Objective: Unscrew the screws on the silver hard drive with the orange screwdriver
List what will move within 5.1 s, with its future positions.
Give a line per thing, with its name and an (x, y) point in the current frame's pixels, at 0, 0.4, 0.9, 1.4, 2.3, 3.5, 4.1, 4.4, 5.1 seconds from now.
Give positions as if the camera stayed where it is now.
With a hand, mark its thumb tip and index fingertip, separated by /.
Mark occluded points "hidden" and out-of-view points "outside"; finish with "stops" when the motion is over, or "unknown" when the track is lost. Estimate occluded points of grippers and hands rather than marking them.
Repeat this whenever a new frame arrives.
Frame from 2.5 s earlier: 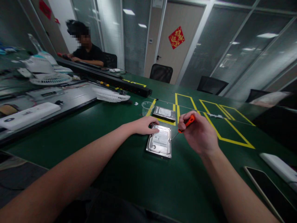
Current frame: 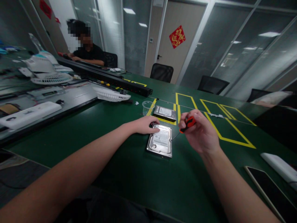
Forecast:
right hand: (193, 114)/(193, 119) (196, 111)/(189, 117) (197, 111)/(190, 117) (191, 114)/(190, 118) (193, 113)/(191, 116) (191, 114)/(189, 117) (194, 112)/(187, 117) (190, 113)/(190, 117) (191, 113)/(190, 117)

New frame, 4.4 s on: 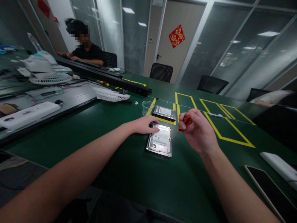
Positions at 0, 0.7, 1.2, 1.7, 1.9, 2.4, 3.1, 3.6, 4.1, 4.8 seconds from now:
right hand: (190, 113)/(190, 117) (191, 112)/(190, 117) (192, 112)/(189, 117) (195, 111)/(186, 117) (192, 113)/(188, 118) (198, 109)/(187, 116) (195, 110)/(187, 116) (192, 113)/(188, 119) (202, 107)/(187, 116) (198, 109)/(189, 117)

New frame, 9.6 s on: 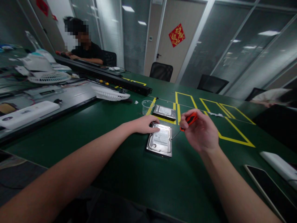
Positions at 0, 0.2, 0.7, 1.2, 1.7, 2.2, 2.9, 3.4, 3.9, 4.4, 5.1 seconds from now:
right hand: (197, 110)/(189, 115) (192, 113)/(190, 117) (197, 110)/(190, 115) (191, 113)/(192, 117) (197, 110)/(188, 116) (195, 111)/(193, 115) (195, 113)/(191, 116) (194, 113)/(191, 115) (190, 113)/(183, 115) (196, 111)/(188, 115) (199, 111)/(191, 115)

